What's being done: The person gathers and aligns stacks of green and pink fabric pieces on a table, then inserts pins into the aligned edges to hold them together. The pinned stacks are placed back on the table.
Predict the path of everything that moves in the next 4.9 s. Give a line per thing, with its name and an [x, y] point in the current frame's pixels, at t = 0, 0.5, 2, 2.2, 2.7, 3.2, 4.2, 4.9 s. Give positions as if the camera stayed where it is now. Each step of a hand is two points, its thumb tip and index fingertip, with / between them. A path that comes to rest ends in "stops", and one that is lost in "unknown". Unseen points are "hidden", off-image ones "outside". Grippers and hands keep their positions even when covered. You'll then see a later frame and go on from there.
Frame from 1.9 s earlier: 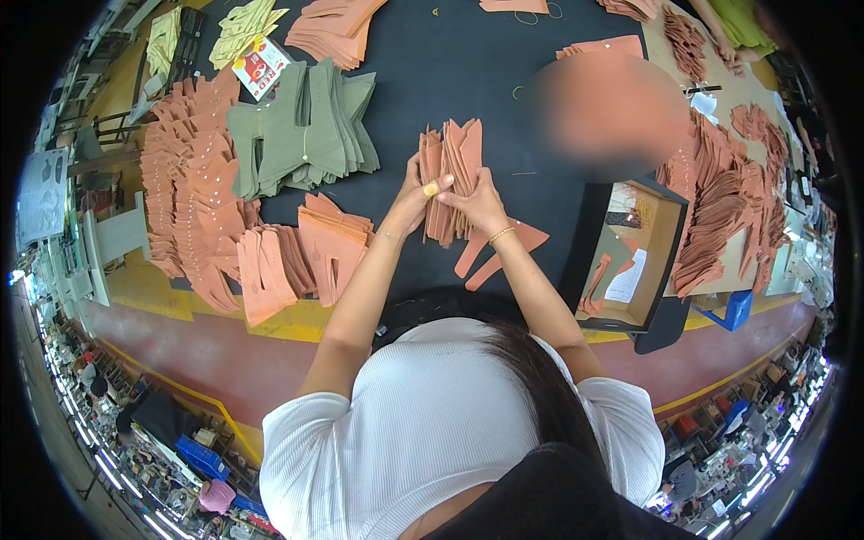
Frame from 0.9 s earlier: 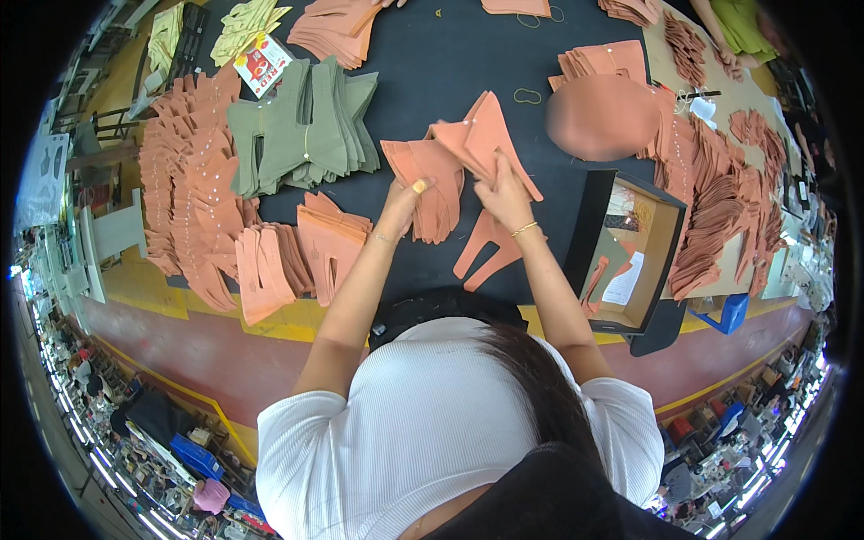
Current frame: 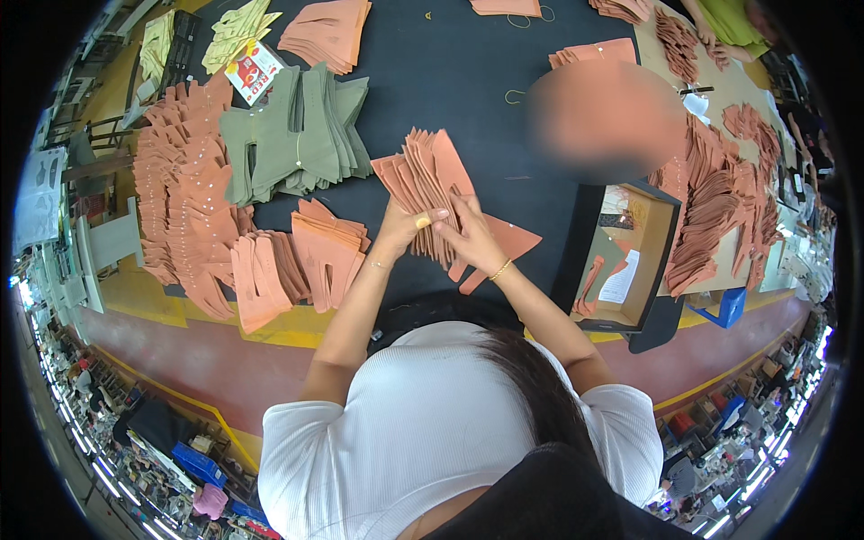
stack of pink fabric pieces: [427, 189] [435, 186] [445, 204] [458, 176] [449, 186] [451, 189] [432, 265] [442, 301]
yellow rubber band: [516, 97] [516, 97] [516, 97] [516, 97] [516, 97] [511, 98] hidden [494, 454]
left hand: [446, 210]/[426, 172] [450, 207]/[423, 155] [362, 135]/[385, 134] [359, 170]/[421, 168] [443, 192]/[430, 187] [446, 188]/[445, 180] [391, 266]/[432, 235] [429, 332]/[413, 251]
right hand: [438, 223]/[453, 187] [447, 235]/[453, 202] [474, 222]/[475, 183] [484, 189]/[470, 173] [474, 212]/[469, 218] [505, 106]/[510, 106] [445, 310]/[468, 216] [465, 363]/[515, 239]

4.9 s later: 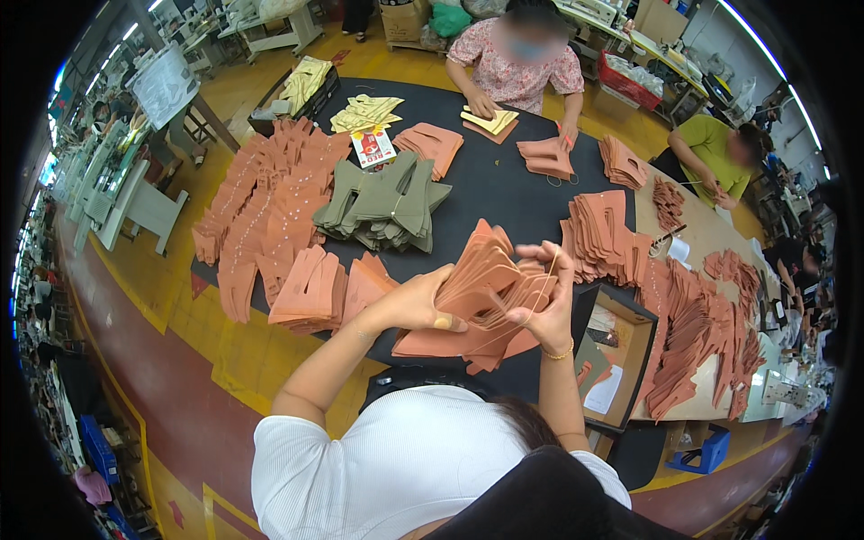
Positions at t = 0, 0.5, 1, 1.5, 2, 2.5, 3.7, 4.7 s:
stack of pink fabric pieces: [486, 294] [461, 264] [537, 264] [481, 268] [485, 283] [478, 286] [454, 243] [462, 244]
yellow rubber band: [543, 286] [461, 265] [498, 257] [564, 242] [490, 266] [478, 294] [453, 250] [461, 254]
left hand: [464, 331]/[464, 279] [439, 252]/[450, 249] [487, 261]/[493, 236] [444, 264]/[459, 268] [457, 294]/[466, 236] [460, 279]/[456, 261] [404, 265]/[408, 268] [404, 243]/[414, 241]
right hand: [500, 322]/[543, 240] [536, 383]/[525, 329] [543, 278]/[608, 246] [541, 313]/[569, 228] [547, 243]/[489, 257] [488, 314]/[476, 318] [470, 255]/[480, 248] [473, 265]/[490, 256]

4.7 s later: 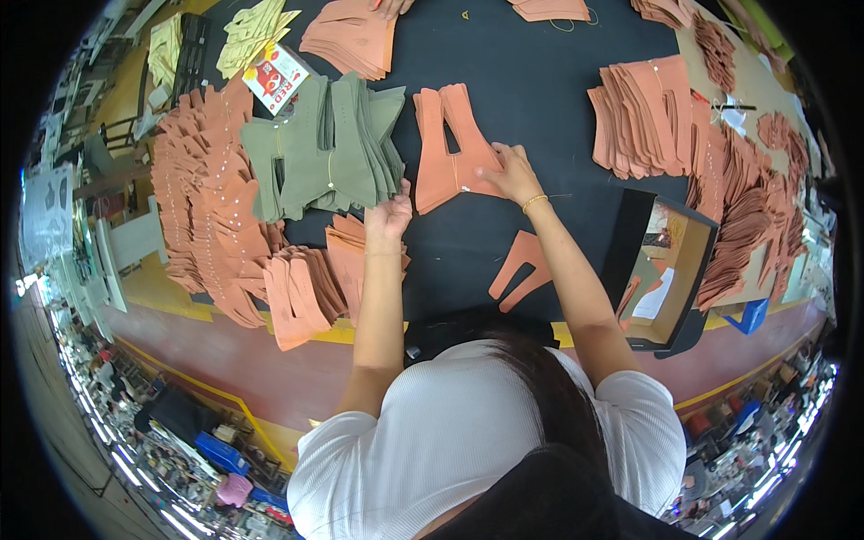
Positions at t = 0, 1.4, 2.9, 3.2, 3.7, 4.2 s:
stack of pink fabric pieces: [348, 256] [348, 256] [407, 313] [411, 290] [429, 309] [336, 300]
yellow rubber band: hidden hidden hidden [434, 255] [478, 275] [458, 282]
left hand: [376, 175]/[387, 163] [380, 188]/[388, 185] [418, 326]/[380, 286] [439, 305]/[415, 281] [436, 322]/[412, 292] [330, 329]/[321, 288]
right hand: [475, 173]/[495, 145] [462, 175]/[483, 156] [437, 318]/[426, 278] [451, 271]/[461, 255] [504, 266]/[501, 276] [466, 272]/[469, 273]

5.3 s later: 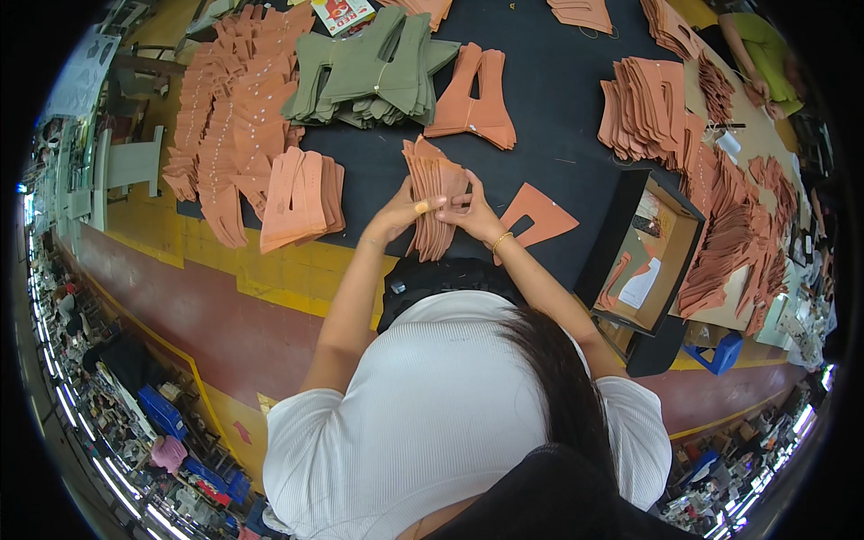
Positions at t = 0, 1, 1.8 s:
stack of pink fabric pieces: [433, 196] [461, 197] [459, 196]
left hand: [444, 199]/[427, 174] [472, 208]/[458, 164] [460, 211]/[453, 160]
right hand: [435, 214]/[465, 174] [459, 211]/[479, 183] [469, 214]/[491, 150]

